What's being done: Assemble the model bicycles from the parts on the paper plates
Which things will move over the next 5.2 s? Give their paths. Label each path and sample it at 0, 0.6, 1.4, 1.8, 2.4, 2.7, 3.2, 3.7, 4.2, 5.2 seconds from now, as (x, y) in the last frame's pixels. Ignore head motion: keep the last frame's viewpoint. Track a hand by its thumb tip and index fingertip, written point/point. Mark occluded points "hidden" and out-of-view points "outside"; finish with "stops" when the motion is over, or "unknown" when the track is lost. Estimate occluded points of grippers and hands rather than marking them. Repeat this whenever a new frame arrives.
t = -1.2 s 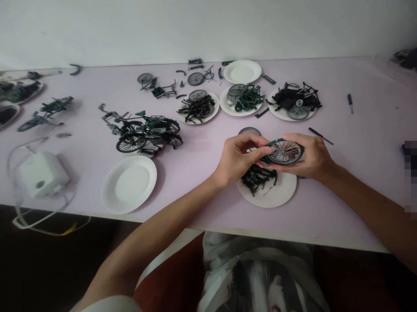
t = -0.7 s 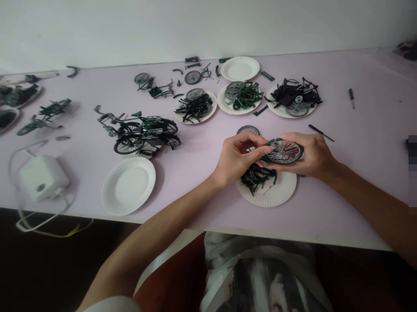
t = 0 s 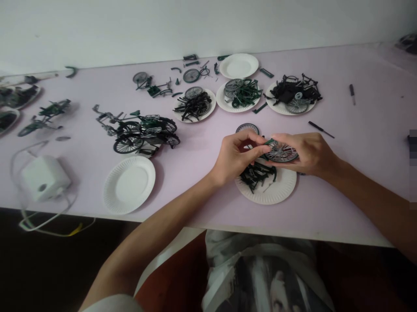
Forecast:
left hand: (276, 150)/(267, 146) (278, 152)/(267, 149) (278, 153)/(268, 148) (278, 154)/(268, 148) (278, 154)/(269, 148) (278, 159)/(267, 149) (280, 157)/(265, 148) (279, 154)/(264, 154) (280, 156)/(265, 154) (283, 154)/(270, 158)
right hand: (267, 161)/(271, 136) (267, 163)/(267, 143) (266, 166)/(271, 136) (266, 167)/(270, 137) (265, 165)/(270, 140) (265, 166)/(270, 141) (267, 165)/(266, 140) (266, 167)/(265, 144) stops

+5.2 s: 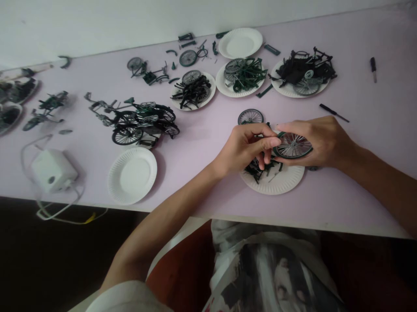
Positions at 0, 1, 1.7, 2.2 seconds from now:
spoked model wheel with green mudguard: (293, 145) (282, 141) (286, 138) (285, 138)
left hand: (292, 139)/(276, 145) (282, 129)/(277, 131) (283, 132)/(277, 129) (277, 133)/(273, 128)
right hand: (275, 156)/(273, 132) (270, 158)/(267, 121) (271, 154)/(278, 116) (271, 152)/(271, 122)

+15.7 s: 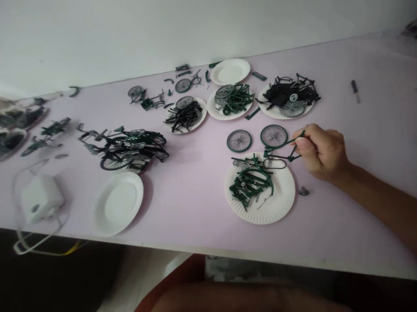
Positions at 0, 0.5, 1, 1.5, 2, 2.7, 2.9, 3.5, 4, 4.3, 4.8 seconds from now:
dark green model bicycle frame: (284, 150) (278, 153) (277, 153) (280, 138) (269, 142) (266, 151) (262, 153) (260, 158) (259, 162) (261, 157) (262, 156)
paper plate with green bicycle parts: (260, 189) (260, 189) (262, 202) stops
right hand: (295, 138)/(295, 146) (287, 140)/(296, 151) (285, 141)/(292, 151) (282, 140)/(286, 137) (267, 144)/(270, 145) (264, 152)/(262, 153) (261, 157)/(257, 155) (261, 159)/(256, 160) (261, 160)/(256, 163) (262, 157)/(257, 159) (261, 158)/(258, 157)

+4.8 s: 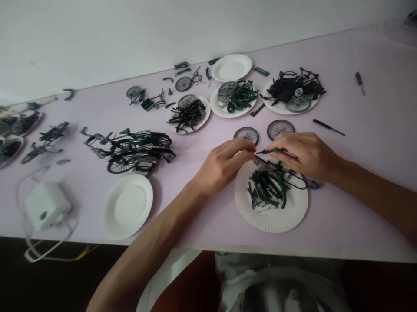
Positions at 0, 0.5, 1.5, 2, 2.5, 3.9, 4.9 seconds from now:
dark green model bicycle frame: (272, 152) (273, 152) (275, 152) (285, 154) (285, 155) (284, 167) (277, 164)
left hand: (251, 159)/(255, 161) (250, 157)/(253, 160) (256, 159)/(256, 161) (260, 161)/(263, 169) (268, 171)/(266, 176) (280, 188)/(273, 167) (269, 177)/(274, 175)
right hand: (270, 154)/(268, 154) (271, 154)/(265, 155) (271, 154)/(267, 154) (278, 159)/(287, 161) (276, 164)/(289, 167) (281, 157)/(257, 143) (278, 159)/(260, 142)

